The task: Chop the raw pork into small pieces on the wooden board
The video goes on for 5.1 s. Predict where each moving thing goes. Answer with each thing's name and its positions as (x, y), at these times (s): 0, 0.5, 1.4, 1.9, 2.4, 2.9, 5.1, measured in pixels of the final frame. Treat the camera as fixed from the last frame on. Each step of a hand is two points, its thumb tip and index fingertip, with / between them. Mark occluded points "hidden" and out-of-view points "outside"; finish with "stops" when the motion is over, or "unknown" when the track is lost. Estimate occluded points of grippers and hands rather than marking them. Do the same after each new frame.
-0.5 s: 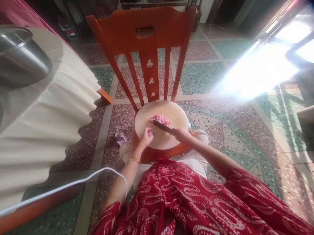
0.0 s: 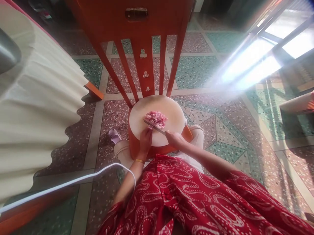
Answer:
kitchen knife: (157, 128) (153, 130) (153, 127) (151, 129) (143, 127) (153, 129) hidden
left hand: (151, 133)/(151, 130) (150, 132)/(151, 130) (149, 133)/(151, 131) (149, 133)/(150, 132) (150, 134)/(151, 133) (148, 135)/(150, 133) (147, 138)/(150, 137)
right hand: (168, 136)/(167, 137) (161, 136)/(159, 135) (164, 134)/(159, 130) (160, 136)/(157, 135) (156, 134)/(154, 133) (167, 137)/(163, 135) unknown

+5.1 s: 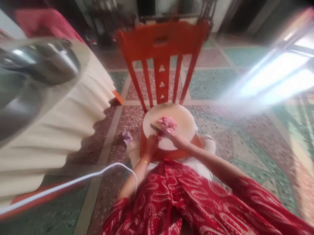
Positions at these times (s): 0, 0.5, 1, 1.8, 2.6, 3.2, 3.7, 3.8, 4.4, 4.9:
kitchen knife: hidden (171, 133) (176, 134) (174, 135) (170, 137) (172, 136) (169, 135) (163, 131) (162, 131) (168, 135)
chunk of raw pork: (158, 136) (163, 135) (165, 133) (167, 136) (164, 136) stops
left hand: (159, 141)/(161, 141) (162, 138)/(163, 137) (165, 133)/(164, 131) (165, 140)/(169, 138) stops

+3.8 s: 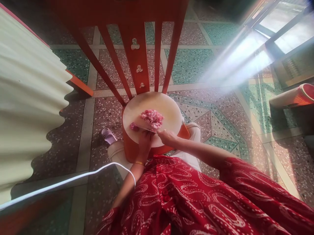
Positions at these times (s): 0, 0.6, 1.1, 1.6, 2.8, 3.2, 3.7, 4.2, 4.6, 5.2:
kitchen knife: (147, 127) (146, 127) (153, 131) (155, 131) (154, 132) (155, 130) (154, 131) (156, 131) (154, 132) (145, 129)
right hand: (161, 136)/(156, 132) (160, 135)/(155, 131) (167, 138)/(162, 134) (167, 138)/(162, 133) (165, 138)/(161, 134) (166, 137)/(162, 135) (165, 138)/(162, 135) (168, 137)/(163, 133) (168, 139)/(164, 134) (159, 136)/(155, 132)

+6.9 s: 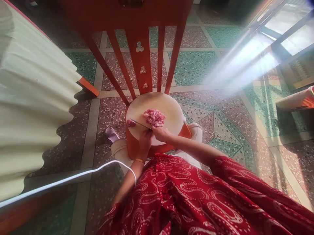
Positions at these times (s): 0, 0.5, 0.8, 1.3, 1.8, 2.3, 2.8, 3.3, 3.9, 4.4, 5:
kitchen knife: (143, 126) (155, 131) (142, 126) (154, 130) (157, 130) (155, 132) (151, 128) (156, 130) (154, 128) (151, 131) (141, 127)
small fatty piece of pork: (131, 123) (131, 123) (131, 123) (131, 123) (131, 123) (131, 123) (131, 123) (133, 125) (151, 133) (149, 132) (148, 132)
left hand: (152, 134)/(153, 131) (151, 134)/(152, 132) (152, 134)/(154, 132) (151, 134)/(153, 132) (151, 134)/(153, 133) (152, 134)/(153, 134) (150, 134)/(152, 132) (134, 125)/(133, 122) (153, 136)/(153, 131) stops
right hand: (157, 134)/(155, 132) (167, 138)/(164, 134) (157, 134)/(153, 132) (166, 138)/(163, 135) (167, 137)/(163, 133) (167, 141)/(164, 135) (161, 135)/(158, 132) (165, 137)/(165, 136) (164, 137)/(164, 132) (163, 141)/(161, 139) (155, 136)/(153, 134)

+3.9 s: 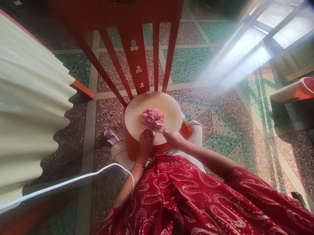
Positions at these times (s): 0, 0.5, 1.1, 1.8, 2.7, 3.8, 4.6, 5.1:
kitchen knife: (154, 128) (151, 131) (140, 127) (145, 127) (158, 129) (155, 131) (158, 134) (157, 127)
right hand: (165, 136)/(164, 130) (164, 140)/(161, 138) (155, 135)/(153, 133) (158, 135)/(155, 133) (170, 137)/(166, 130) (168, 140)/(165, 138) (168, 141)/(164, 138) (168, 135)/(166, 133)

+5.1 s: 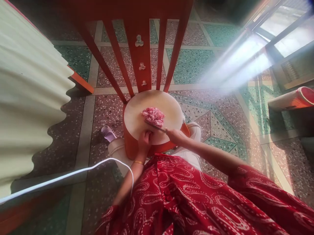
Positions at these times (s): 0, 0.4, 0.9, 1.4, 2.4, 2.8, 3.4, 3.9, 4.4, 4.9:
kitchen knife: (156, 127) (149, 130) (149, 130) (155, 128) (150, 129) (152, 129) (153, 124) (150, 131) (147, 129) (147, 127)
right hand: (168, 136)/(165, 133) (162, 138)/(158, 134) (162, 138)/(160, 135) (168, 136)/(166, 134) (165, 139)/(162, 136) (162, 137)/(160, 134) (164, 135)/(160, 130) (162, 139)/(158, 133) (158, 136)/(155, 133) (156, 133)/(152, 128)

